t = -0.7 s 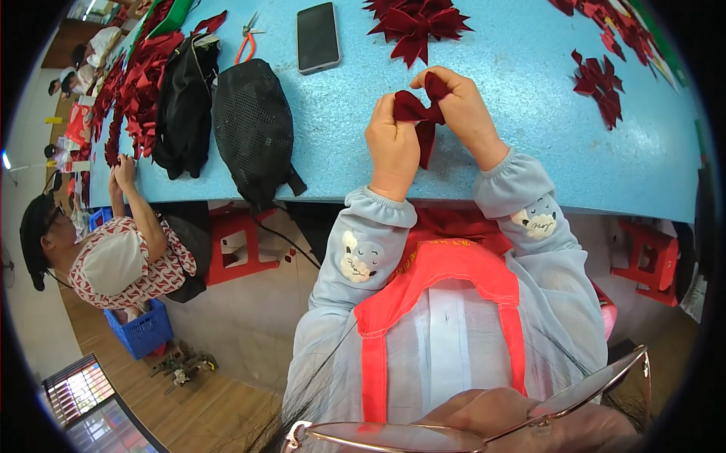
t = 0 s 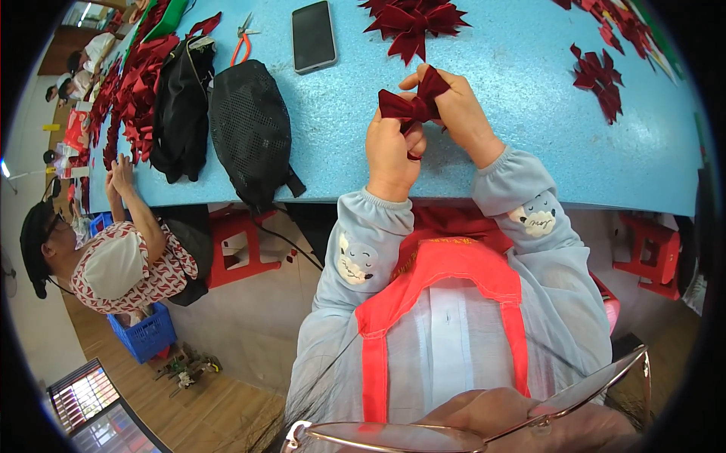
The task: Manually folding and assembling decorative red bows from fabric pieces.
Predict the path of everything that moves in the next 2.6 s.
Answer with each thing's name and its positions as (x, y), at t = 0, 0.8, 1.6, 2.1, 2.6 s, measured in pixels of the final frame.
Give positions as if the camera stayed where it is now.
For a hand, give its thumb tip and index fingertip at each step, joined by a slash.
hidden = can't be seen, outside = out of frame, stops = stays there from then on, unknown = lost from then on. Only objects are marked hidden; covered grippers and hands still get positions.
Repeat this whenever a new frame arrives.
dark red velvet bow: (417, 108) (418, 102) (405, 109) (378, 97) (390, 100)
left hand: (402, 100)/(415, 98) (396, 104)/(401, 93) (390, 102)/(394, 101) (360, 100)/(361, 97) (367, 105)/(371, 99)
right hand: (424, 66)/(409, 87) (437, 83)/(424, 75) (429, 101)/(407, 82) (438, 64)/(425, 56) (422, 99)/(411, 85)

